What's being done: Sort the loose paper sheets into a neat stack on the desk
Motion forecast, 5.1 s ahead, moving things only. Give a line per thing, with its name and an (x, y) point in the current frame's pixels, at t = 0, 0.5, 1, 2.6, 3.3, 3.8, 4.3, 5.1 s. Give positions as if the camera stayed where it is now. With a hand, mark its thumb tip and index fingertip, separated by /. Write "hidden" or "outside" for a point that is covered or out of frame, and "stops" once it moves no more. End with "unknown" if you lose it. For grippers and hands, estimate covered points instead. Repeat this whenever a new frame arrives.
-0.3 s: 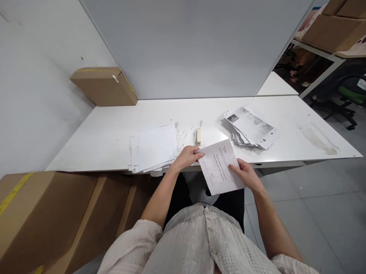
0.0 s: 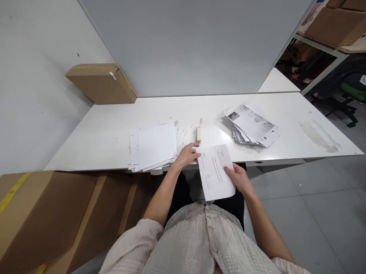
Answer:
paper sheets with printed title page: (216, 172) (212, 162) (212, 161) (157, 144) stops
blank-backed white paper sheets: (252, 123) (252, 123) (252, 123) (252, 123) (248, 117) (248, 118) (224, 143) (217, 151)
left hand: (201, 154)/(200, 147) (197, 146)/(195, 140) (197, 146)/(198, 137) (198, 148)/(198, 139) (195, 147)/(198, 137) (195, 147)/(197, 137) (206, 152)/(206, 146) (205, 159)/(205, 157)
right hand: (225, 167)/(223, 165) (221, 158)/(219, 158) (221, 157)/(219, 156) (165, 135)/(166, 137) (241, 128)/(247, 120) (254, 123)/(251, 124) (252, 131)/(247, 136) (245, 146)/(242, 149)

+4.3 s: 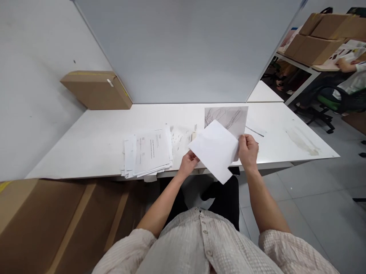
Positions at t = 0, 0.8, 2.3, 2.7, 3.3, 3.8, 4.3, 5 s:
blank-backed white paper sheets: (217, 148) (212, 155) (208, 162) (211, 155) (216, 157) (212, 174) (209, 166) (209, 164)
left hand: (201, 156)/(200, 151) (200, 163)/(200, 162) (193, 149)/(192, 156) (195, 158)/(187, 147) (194, 154)/(194, 154) (198, 157)/(194, 162) (195, 154)/(192, 148) (190, 151)/(194, 143)
right hand: (242, 136)/(238, 141) (237, 150)/(235, 153) (222, 163)/(222, 161) (225, 149)/(223, 151) (224, 152)/(225, 154) (221, 169)/(219, 167) (217, 162)/(217, 161) (216, 160)/(216, 160)

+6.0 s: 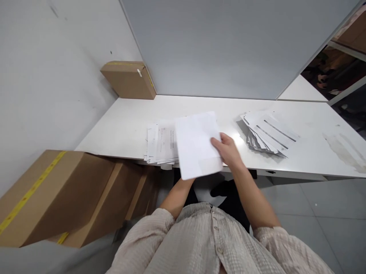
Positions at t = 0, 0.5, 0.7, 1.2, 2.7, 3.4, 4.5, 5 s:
blank-backed white paper sheets: (198, 145) (170, 141) stops
printed paper sheets with dark band: hidden hidden (277, 130) (263, 127) (248, 154) (232, 157) (251, 158) (243, 160)
right hand: (212, 139)/(209, 137) (193, 136)/(194, 130) (240, 130)/(241, 125) (264, 133)/(259, 137) (284, 150)/(282, 153) (249, 150)/(248, 151) (269, 158)/(272, 159) (260, 159)/(262, 159)

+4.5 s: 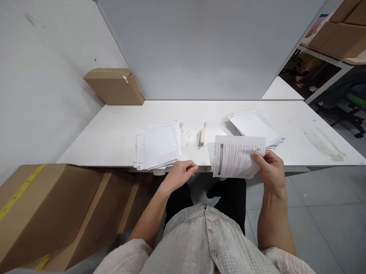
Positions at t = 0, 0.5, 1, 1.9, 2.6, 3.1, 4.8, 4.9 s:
printed paper sheets with dark band: (236, 156) (228, 159) (221, 157) (212, 147) (217, 166) (217, 162) (161, 145) (161, 145)
left hand: (197, 168)/(198, 172) (200, 160)/(207, 158) (202, 152)/(202, 155) (195, 142)/(196, 147) (204, 154)/(199, 162) (199, 147)/(199, 139) (198, 149)/(199, 141) (197, 149)/(199, 140)
right hand: (254, 154)/(256, 156) (246, 156)/(248, 157) (238, 152)/(243, 142) (228, 145)/(228, 141) (226, 166)/(228, 169) (226, 163)/(228, 165) (191, 134)/(193, 138) (219, 127)/(221, 126)

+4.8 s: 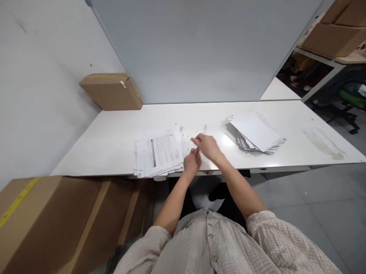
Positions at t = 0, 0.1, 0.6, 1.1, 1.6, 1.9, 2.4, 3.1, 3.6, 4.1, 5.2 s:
printed letter sheets with signatures: (256, 131) (256, 131) (255, 127) (230, 148) (211, 158) (211, 157) (216, 153) (210, 158) (222, 147) (213, 148) (215, 149)
left hand: (200, 153)/(201, 145) (198, 153)/(200, 143) (199, 153)/(200, 143) (206, 155)/(208, 147) (201, 154)/(204, 153) (202, 154)/(204, 153) (199, 152)/(202, 150) (196, 151)/(200, 149) (199, 151)/(189, 136) (194, 148)/(195, 146) (196, 148)/(198, 146)
right hand: (193, 139)/(195, 142) (221, 129)/(222, 129) (251, 131)/(247, 135) (248, 146)/(244, 151) (244, 135)/(248, 129) (251, 131)/(248, 136) (246, 142)/(243, 148) (226, 151)/(224, 151) (231, 141)/(230, 144) (234, 149)/(234, 145) (236, 148)/(237, 148)

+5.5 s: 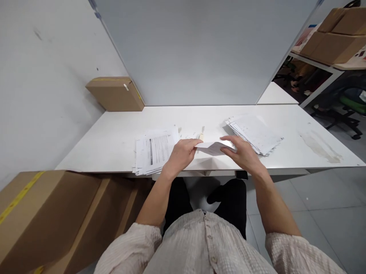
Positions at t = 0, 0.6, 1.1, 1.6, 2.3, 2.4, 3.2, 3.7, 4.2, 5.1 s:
printed letter sheets with signatures: (213, 148) (207, 155) (213, 170) (214, 170) (211, 168) (211, 168) (217, 167) (155, 149) (156, 149) (154, 146)
single white paper sheet: (256, 134) (256, 134) (256, 134) (256, 134) (256, 134) (256, 134) (256, 134) (256, 134) (256, 134) (251, 128)
left hand: (198, 145)/(205, 142) (198, 146)/(201, 145) (202, 155)/(202, 159) (199, 157)/(196, 148) (197, 153)/(200, 144) (197, 153)/(200, 144) (191, 153)/(190, 148) (199, 185)/(204, 180) (143, 148)/(138, 147) (203, 161)/(207, 156)
right hand: (223, 148)/(221, 140) (219, 148)/(218, 146) (222, 166)/(220, 163) (222, 165)/(222, 157) (219, 163)/(219, 158) (219, 163)/(219, 158) (225, 162)/(223, 155) (165, 142)/(164, 137) (166, 156)/(171, 146) (247, 138)/(247, 140)

